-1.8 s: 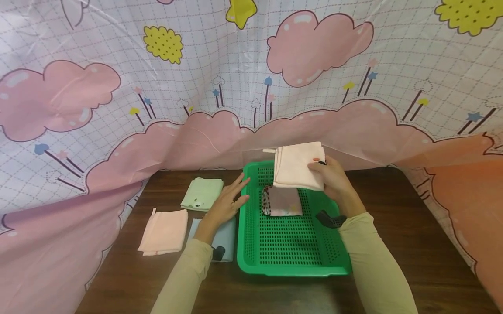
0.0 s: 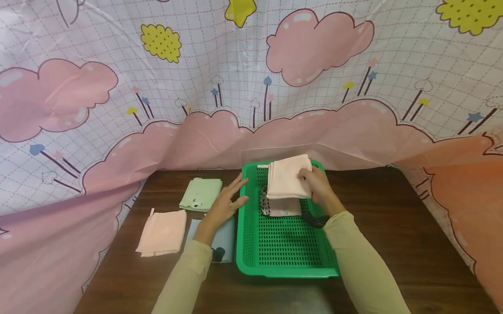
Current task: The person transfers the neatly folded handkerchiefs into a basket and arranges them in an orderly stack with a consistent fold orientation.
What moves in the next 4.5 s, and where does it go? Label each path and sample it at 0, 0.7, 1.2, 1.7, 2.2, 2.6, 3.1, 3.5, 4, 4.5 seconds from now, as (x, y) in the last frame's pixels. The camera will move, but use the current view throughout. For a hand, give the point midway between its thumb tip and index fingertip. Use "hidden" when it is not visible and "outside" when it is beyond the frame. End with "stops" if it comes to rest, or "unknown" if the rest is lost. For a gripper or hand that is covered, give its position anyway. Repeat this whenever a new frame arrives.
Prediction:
pale pink handkerchief with black motif: (289, 177) (283, 184) (277, 189) (276, 193) (278, 196) stops
right hand: (301, 170) (294, 175) (286, 181) (286, 185) (291, 188) (295, 181) (294, 183) (294, 183) (296, 176) (299, 169)

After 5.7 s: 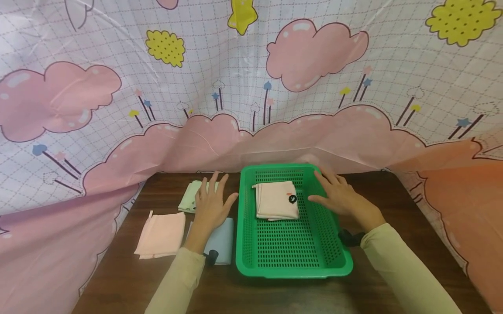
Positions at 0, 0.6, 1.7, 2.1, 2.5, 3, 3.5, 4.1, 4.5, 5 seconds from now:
right hand: (314, 183) (320, 198) (327, 204) stops

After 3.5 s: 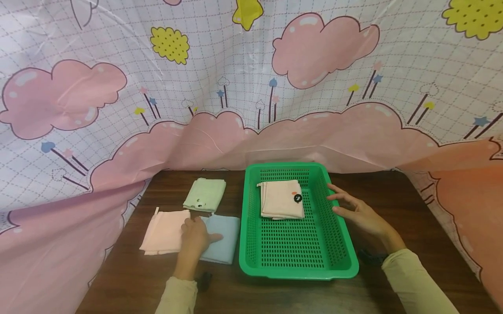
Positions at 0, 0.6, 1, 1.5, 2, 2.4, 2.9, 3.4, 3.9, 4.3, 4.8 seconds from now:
light blue handkerchief: (217, 239) (217, 239) (217, 239) (217, 237) (218, 235) (217, 233) (215, 228) (213, 217) (214, 204) (217, 197) (226, 193)
left hand: (215, 230) (214, 231) (214, 231) (214, 228) (214, 223) (216, 223) (215, 220) (213, 208) (212, 196) (215, 189) (223, 184)

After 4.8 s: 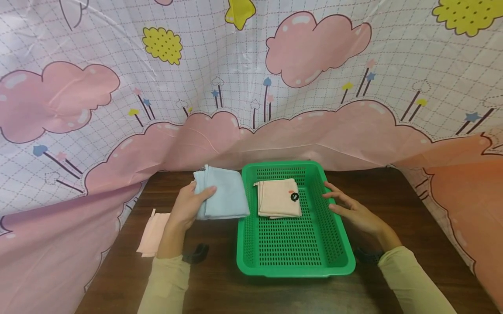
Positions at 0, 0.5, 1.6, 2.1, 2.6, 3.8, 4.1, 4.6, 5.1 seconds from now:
light blue handkerchief: (222, 193) (231, 188) (258, 183) (269, 179) (280, 180) (285, 190) (284, 192) (282, 195) (282, 196)
left hand: (219, 184) (228, 179) (254, 175) (265, 170) (273, 170) (277, 177) (274, 181) (266, 183) (266, 181)

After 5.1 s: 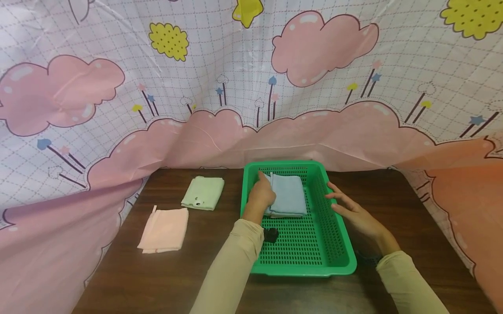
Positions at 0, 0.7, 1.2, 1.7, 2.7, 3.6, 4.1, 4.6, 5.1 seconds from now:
left hand: (268, 180) (279, 177) (284, 174) (286, 170) (277, 164) (259, 166) (247, 170) (238, 177) (229, 178)

